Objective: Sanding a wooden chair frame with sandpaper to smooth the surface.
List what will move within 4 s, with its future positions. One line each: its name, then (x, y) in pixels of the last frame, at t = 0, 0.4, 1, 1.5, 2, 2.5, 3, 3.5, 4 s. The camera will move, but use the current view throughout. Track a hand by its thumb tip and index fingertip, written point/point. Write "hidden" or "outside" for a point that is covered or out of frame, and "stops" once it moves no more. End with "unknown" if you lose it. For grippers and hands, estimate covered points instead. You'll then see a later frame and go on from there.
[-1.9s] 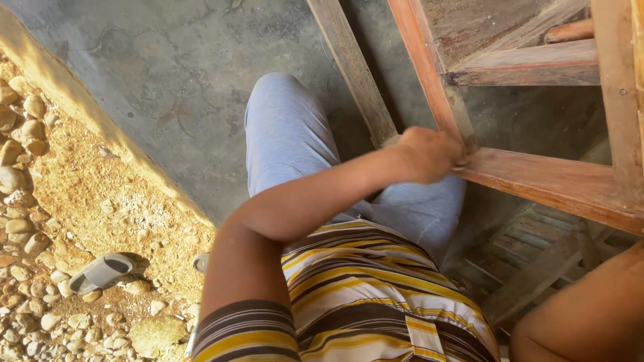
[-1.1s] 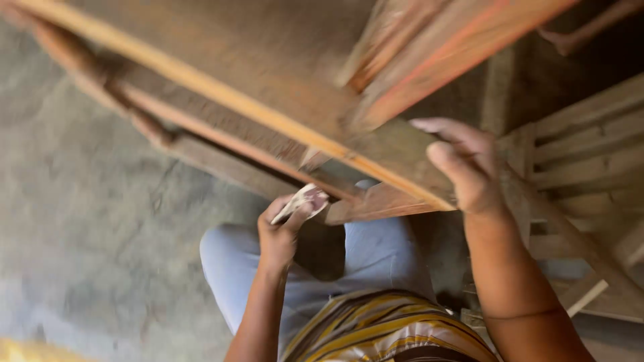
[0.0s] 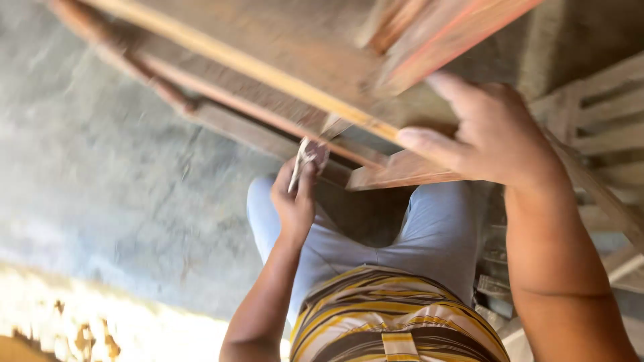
worn maroon sandpaper piece: (309, 161) (311, 183) (316, 190) (331, 201) (328, 206) (317, 190) (333, 131) (328, 121) (325, 116)
wooden chair frame: (312, 65) (319, 114) (313, 126) (332, 117) (338, 107) (339, 100) (335, 101) (329, 106) (339, 113)
left hand: (310, 168)/(314, 158) (311, 191)/(308, 183) (308, 203)/(307, 182) (307, 197)/(335, 180) (313, 202)/(332, 187) (319, 193)/(323, 186) (350, 143)/(350, 125) (342, 140)/(345, 121) (334, 138)/(335, 128)
right hand: (410, 139)/(414, 79) (383, 113)/(385, 71) (371, 114)/(371, 64) (384, 100)/(385, 58) (400, 82)/(400, 46) (399, 73)/(397, 40) (394, 71)/(389, 35) (387, 73)/(394, 42) (390, 78)/(402, 54)

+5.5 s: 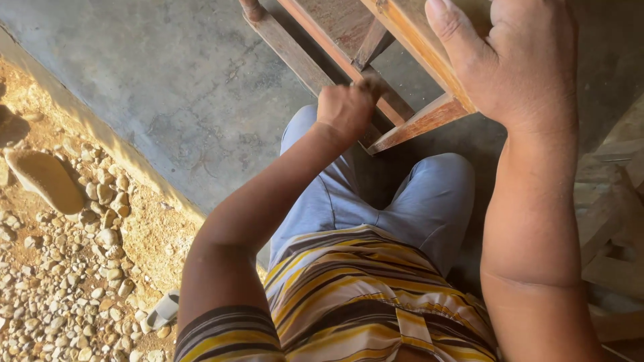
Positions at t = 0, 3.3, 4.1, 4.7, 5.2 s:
worn maroon sandpaper piece: hidden (387, 104) (357, 77) hidden hidden
left hand: (367, 101)/(376, 92) (372, 121)/(407, 101) (345, 105)/(350, 76) (346, 76)/(344, 89) (350, 79)/(353, 80)
right hand: (440, 0)/outside (436, 10)/outside stops

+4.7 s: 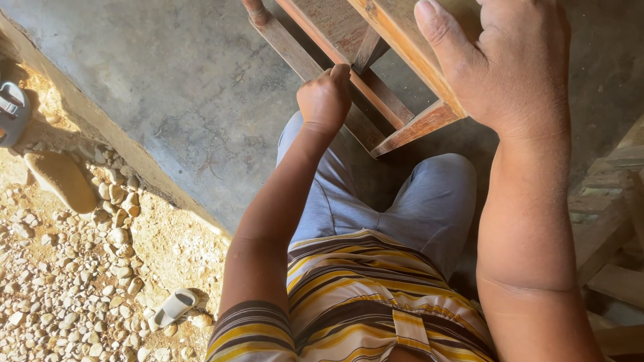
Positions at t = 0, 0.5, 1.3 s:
left hand: (340, 71)/(339, 85) (345, 74)/(348, 75) (351, 76)/(357, 68)

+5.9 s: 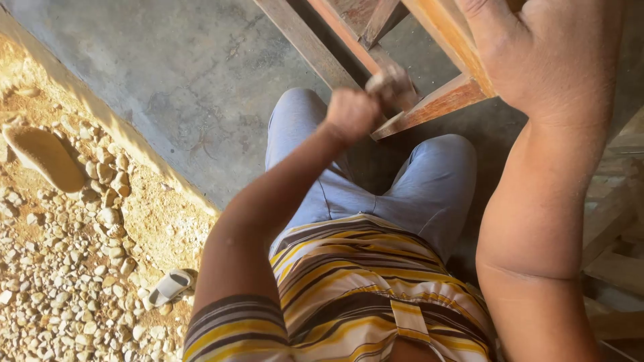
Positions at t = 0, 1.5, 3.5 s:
worn maroon sandpaper piece: (388, 83) hidden (405, 80)
wooden chair frame: (408, 20) (415, 18) (397, 4)
left hand: (373, 96)/(382, 76) (372, 98)/(401, 80) (396, 99)/(424, 83)
right hand: outside/(502, 11) outside outside

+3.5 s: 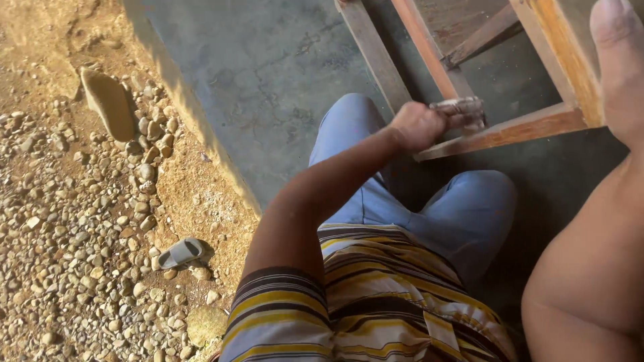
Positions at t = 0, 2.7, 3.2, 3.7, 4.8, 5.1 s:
worn maroon sandpaper piece: (459, 108) (483, 155) (555, 153) (440, 61) outside outside
wooden chair frame: (503, 30) hidden hidden (536, 55) outside outside
left hand: (445, 123)/(477, 115) (460, 166)/(489, 157) (541, 169)/(577, 140) (430, 89)/(435, 47) (505, 33)/outside outside

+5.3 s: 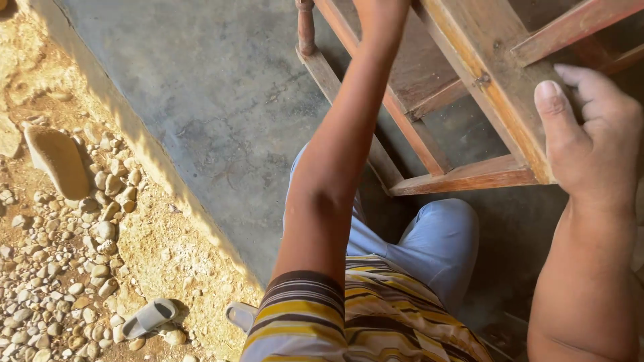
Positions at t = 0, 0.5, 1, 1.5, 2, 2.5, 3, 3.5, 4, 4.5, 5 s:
worn maroon sandpaper piece: (441, 12) outside outside (444, 31) (489, 82) (487, 66) (509, 101) (499, 89) (513, 91) hidden hidden
wooden chair frame: (468, 70) (467, 68) (475, 72) (483, 50) (480, 45) (496, 67) (455, 68) (437, 76) (448, 83) (472, 84) (486, 82)
left hand: (451, 59)/(431, 16) outside (413, 11)/outside outside (482, 111)/(484, 70) (482, 96)/(479, 52) (484, 140)/(504, 92) (486, 126)/(493, 78) (486, 130)/(509, 88) (450, 71)/(461, 55) (453, 53)/(455, 55)
right hand: (546, 91)/(556, 72) (548, 97)/(556, 76) (558, 107)/(555, 92) (583, 88)/(579, 69) (549, 49)/(536, 32) (563, 35)/(551, 61) (564, 36)/(551, 55) (565, 33)/(558, 58) (579, 45)/(566, 48) (582, 40)/(601, 22) (590, 40)/(599, 30)

